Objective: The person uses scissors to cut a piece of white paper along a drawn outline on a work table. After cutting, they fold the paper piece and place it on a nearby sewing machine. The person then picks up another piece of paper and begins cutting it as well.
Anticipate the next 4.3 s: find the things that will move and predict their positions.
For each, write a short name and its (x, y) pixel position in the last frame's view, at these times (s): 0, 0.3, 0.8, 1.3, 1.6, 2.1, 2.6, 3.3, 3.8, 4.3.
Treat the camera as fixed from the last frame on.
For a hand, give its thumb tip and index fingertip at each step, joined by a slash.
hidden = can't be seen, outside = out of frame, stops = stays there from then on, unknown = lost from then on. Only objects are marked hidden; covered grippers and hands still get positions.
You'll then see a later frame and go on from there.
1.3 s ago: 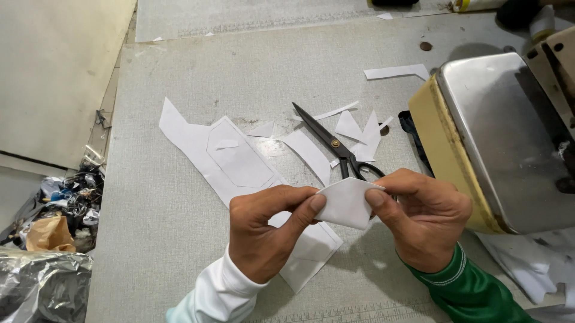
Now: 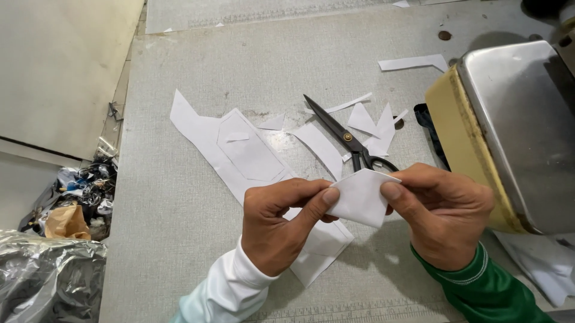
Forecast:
white paper cutout piece: (361, 197) (363, 198) (364, 202) (362, 204) (352, 183) (341, 182) outside hidden hidden hidden
left hand: (334, 194)/(339, 194) (332, 197)/(336, 191) (329, 209)/(329, 201) (325, 209)/(325, 202) (337, 205)/(325, 161) (295, 182)/(299, 177) (262, 166)/(290, 159) (277, 145)/(301, 173) (295, 163)/(316, 183) (297, 172)/(296, 156)
right hand: (387, 187)/(390, 179) (392, 184)/(394, 179) (394, 187)/(397, 183) (393, 189)/(395, 183) (381, 186)/(381, 163) (414, 216)/(407, 196) outside outside outside (513, 306)/(546, 282)

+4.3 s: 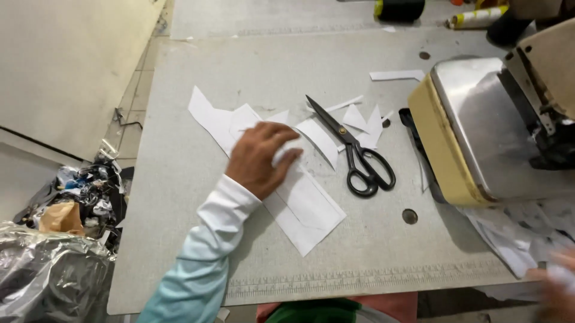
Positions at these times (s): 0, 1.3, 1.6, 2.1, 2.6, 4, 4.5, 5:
black tailor scissors: (346, 135) (385, 168) (406, 202) (389, 215) (371, 225) hidden (467, 236) (442, 228)
long white sheet with drawn outlines: (280, 187) (275, 183) (285, 192) (293, 202) (310, 202) stops
L-shaped white paper strip: (399, 74) (399, 74) (399, 74) (399, 74) (399, 74) (399, 74) (402, 79) (354, 61)
wide curved white paper scrap: (321, 140) (321, 140) (321, 140) (321, 140) (316, 81) hidden hidden hidden
pointed white paper scrap: (373, 128) (373, 128) (373, 128) (373, 128) (373, 128) (345, 35) (347, 31) (347, 31)
left hand: (303, 153)/(302, 141) (256, 136)/(246, 133) (260, 144)/(249, 149) (275, 177)/(263, 144) (278, 174)/(279, 140) (130, 82)/(114, 76) (425, 169)/(413, 84) (389, 108)/(365, 67)
right hand: (480, 261)/(502, 236) (389, 219)/(390, 166) (415, 262)/(424, 202) (403, 271)/(408, 219) (403, 278)/(391, 236) unknown

